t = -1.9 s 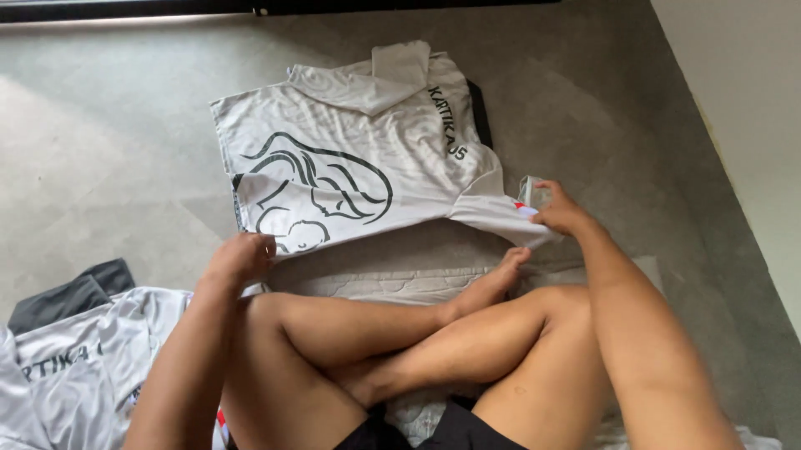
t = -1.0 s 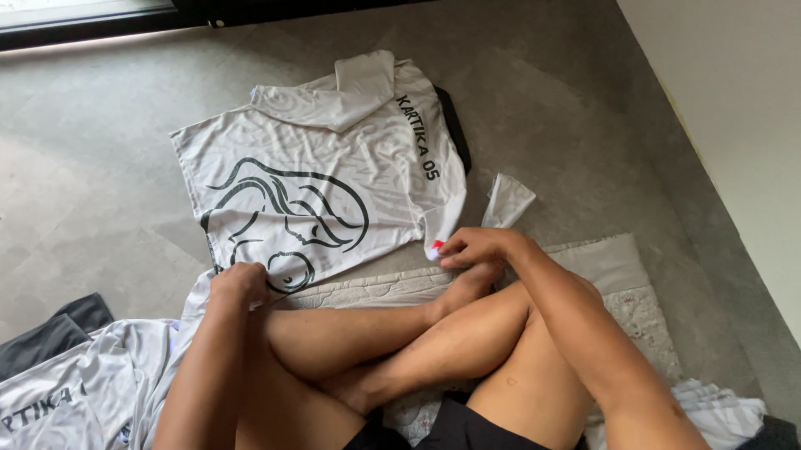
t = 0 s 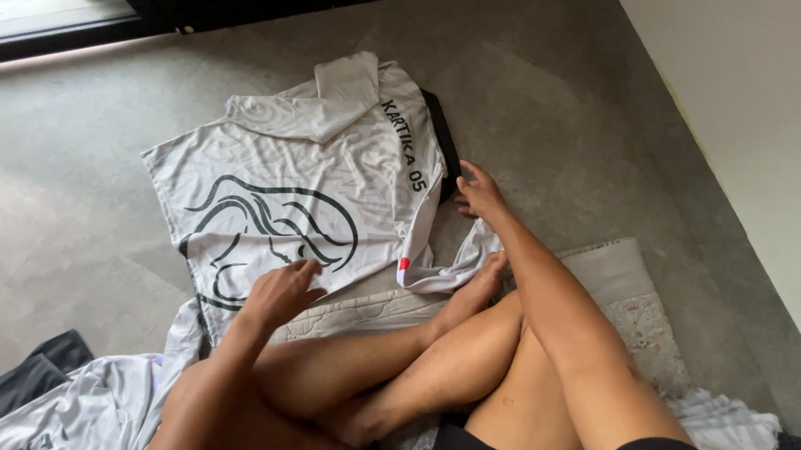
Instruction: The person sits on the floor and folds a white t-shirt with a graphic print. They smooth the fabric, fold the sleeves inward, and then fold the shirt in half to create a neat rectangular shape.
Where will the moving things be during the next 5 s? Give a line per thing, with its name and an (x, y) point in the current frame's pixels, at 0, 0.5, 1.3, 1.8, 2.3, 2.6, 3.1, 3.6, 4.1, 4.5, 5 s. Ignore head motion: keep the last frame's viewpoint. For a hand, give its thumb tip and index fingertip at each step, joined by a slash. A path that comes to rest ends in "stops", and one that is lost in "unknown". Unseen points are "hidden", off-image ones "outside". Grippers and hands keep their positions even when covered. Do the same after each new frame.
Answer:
white long-sleeved t-shirt with graphic print and black collar: (304, 196) (304, 190) (310, 190) (312, 187) (313, 183) (315, 180) (316, 180) (312, 183) stops
left hand: (321, 293)/(319, 272) (433, 189)/(422, 174) (440, 199)/(438, 193) (443, 176)/(425, 171) (452, 157)/(462, 148) (455, 155)/(455, 163) (454, 145)/(443, 145) (460, 150)/(453, 153) (465, 151)/(463, 159) (475, 162)/(467, 165) (471, 164)/(468, 164)
right hand: (459, 178)/(462, 163) (463, 167)/(464, 161) (459, 175)/(462, 166) (456, 173)/(458, 163) (456, 176)/(473, 147) (456, 168)/(473, 151) (437, 159)/(445, 159) (445, 162)/(457, 169) (452, 170)/(453, 172) (460, 175)/(464, 177) (465, 169)/(476, 170)

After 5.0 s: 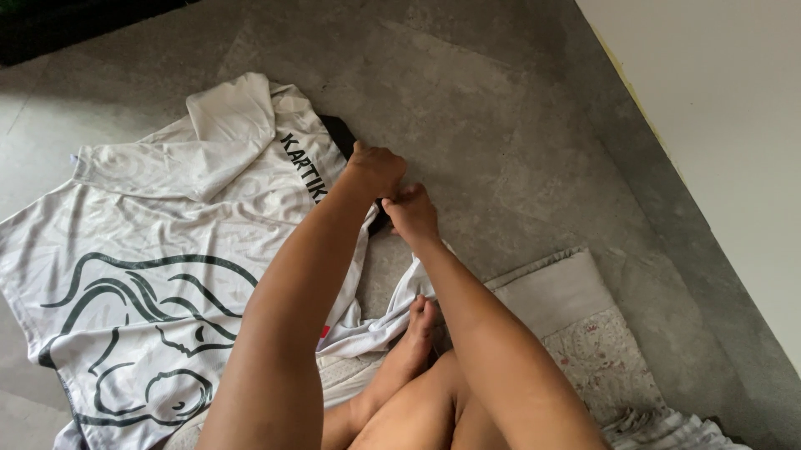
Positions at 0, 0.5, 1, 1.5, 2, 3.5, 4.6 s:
white long-sleeved t-shirt with graphic print and black collar: (183, 256) (184, 252) (184, 251) (184, 249) (186, 249) (204, 251) (207, 263)
left hand: (391, 190)/(388, 189) (398, 189)/(407, 174) (405, 182)/(409, 173) (403, 179)/(404, 173) (399, 177)/(401, 169) (379, 268)/(366, 244) (200, 398)/(187, 375)
right hand: (381, 202)/(397, 196) (375, 196)/(392, 200) (387, 198)/(394, 200) (402, 184)/(406, 187) (394, 198)/(401, 192) (390, 203)/(409, 179) (334, 254)/(342, 203)

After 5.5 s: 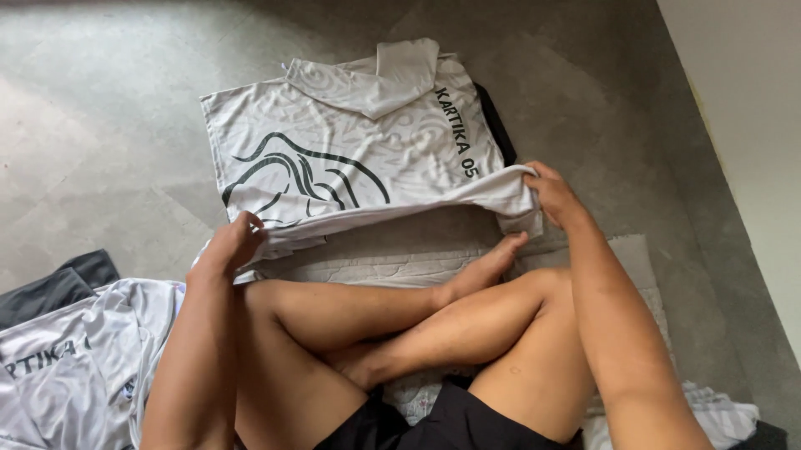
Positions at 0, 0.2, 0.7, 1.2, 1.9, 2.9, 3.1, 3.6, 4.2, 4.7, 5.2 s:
left hand: (265, 235)/(258, 228) (262, 246)/(260, 232) (239, 225)/(230, 220) (264, 258)/(257, 243) (235, 218)/(235, 221) (240, 240)/(236, 244) (237, 231)/(232, 238) (242, 241)/(226, 237) (239, 238)/(228, 237) (237, 237)/(227, 236) (237, 225)/(223, 228)
right hand: (525, 179)/(517, 169) (521, 175)/(523, 171) (521, 164)/(519, 163) (505, 196)/(517, 159) (516, 154)/(535, 145) (512, 190)/(498, 185) (500, 169)/(486, 163) (477, 180)/(498, 142) (490, 155)/(490, 155) (476, 135)/(471, 138) (489, 170)/(489, 153)

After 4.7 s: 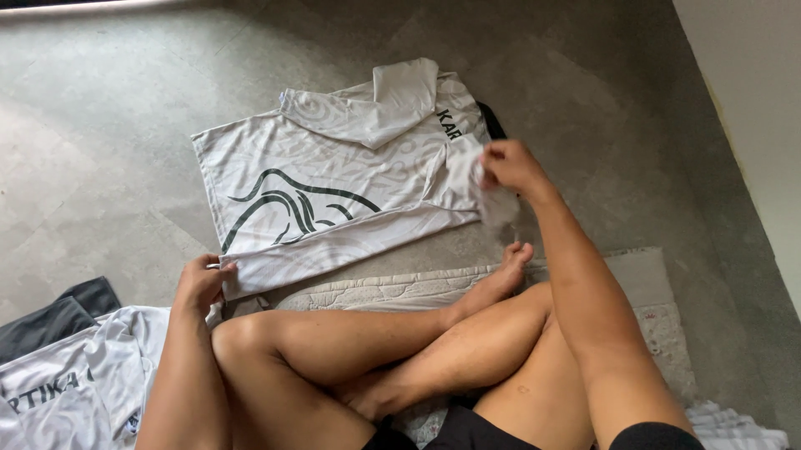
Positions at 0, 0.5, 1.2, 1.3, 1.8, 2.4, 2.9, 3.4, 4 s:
white long-sleeved t-shirt with graphic print and black collar: (355, 184) (354, 181) (353, 179) (351, 180) (353, 178) (354, 183) (357, 181) (377, 172) (416, 191)
left hand: (238, 266)/(228, 263) (237, 256)/(224, 257) (227, 254)/(219, 252) (229, 256)/(220, 255) (231, 273)/(215, 276) (232, 294)/(226, 296) (236, 288)/(230, 292) (269, 284)/(254, 280) (299, 256)/(283, 263)
right hand: (484, 161)/(479, 165) (497, 193)/(497, 174) (488, 171)/(492, 162) (487, 170)/(490, 161) (515, 192)/(515, 190) (512, 199)/(513, 194) (508, 191)/(516, 192) (538, 177)/(542, 177) (575, 217)/(579, 217)

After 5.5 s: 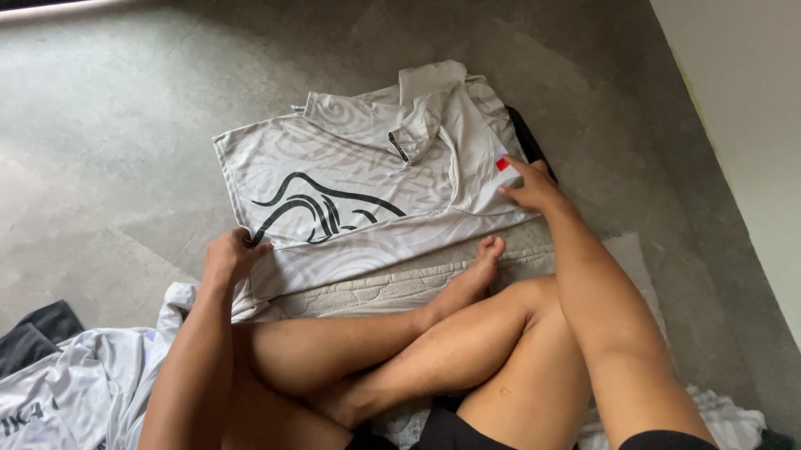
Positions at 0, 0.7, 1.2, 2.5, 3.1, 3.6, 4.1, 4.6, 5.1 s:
white long-sleeved t-shirt with graphic print and black collar: (382, 185) (402, 175) (405, 183) (397, 177) (397, 179) stops
left hand: (270, 247)/(251, 242) (280, 248)/(259, 224) (222, 322)/(220, 303) (277, 245)/(272, 240) (281, 271)/(258, 266) (270, 270)/(256, 267) (263, 257)/(245, 253) (271, 250)/(268, 242) (267, 241)/(256, 229)
right hand: (500, 192)/(506, 158) (511, 200)/(532, 168) (510, 196)/(531, 173) (513, 150)/(519, 135) (559, 215)/(572, 212) (559, 220)/(578, 210) (562, 213)/(583, 204) (461, 216)/(453, 205) (441, 210)/(449, 205)

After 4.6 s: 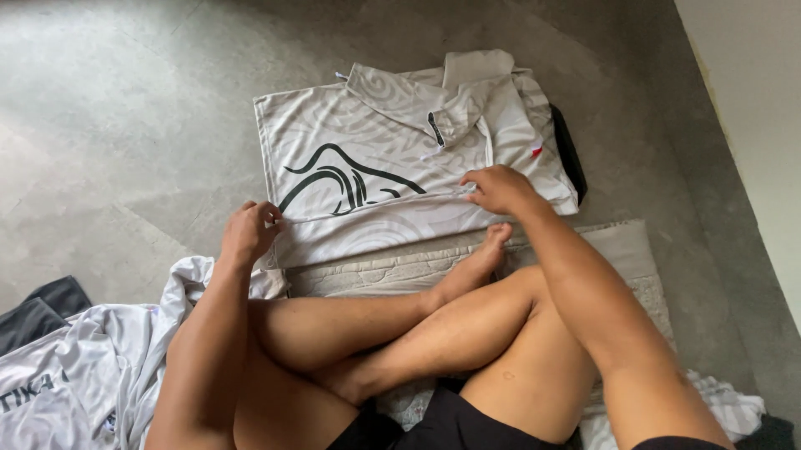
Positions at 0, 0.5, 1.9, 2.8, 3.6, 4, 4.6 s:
left hand: (281, 226)/(278, 219) (279, 217)/(267, 204) (287, 247)/(274, 239) (283, 241)/(256, 230) (457, 120)/(440, 92) (464, 110)/(467, 101) (359, 226)/(367, 226)
right hand: (472, 196)/(464, 185) (451, 191)/(459, 186) (562, 200)/(567, 196) (561, 199)/(591, 184) (515, 180)/(508, 168) (489, 186)/(481, 164) (482, 193)/(485, 175)

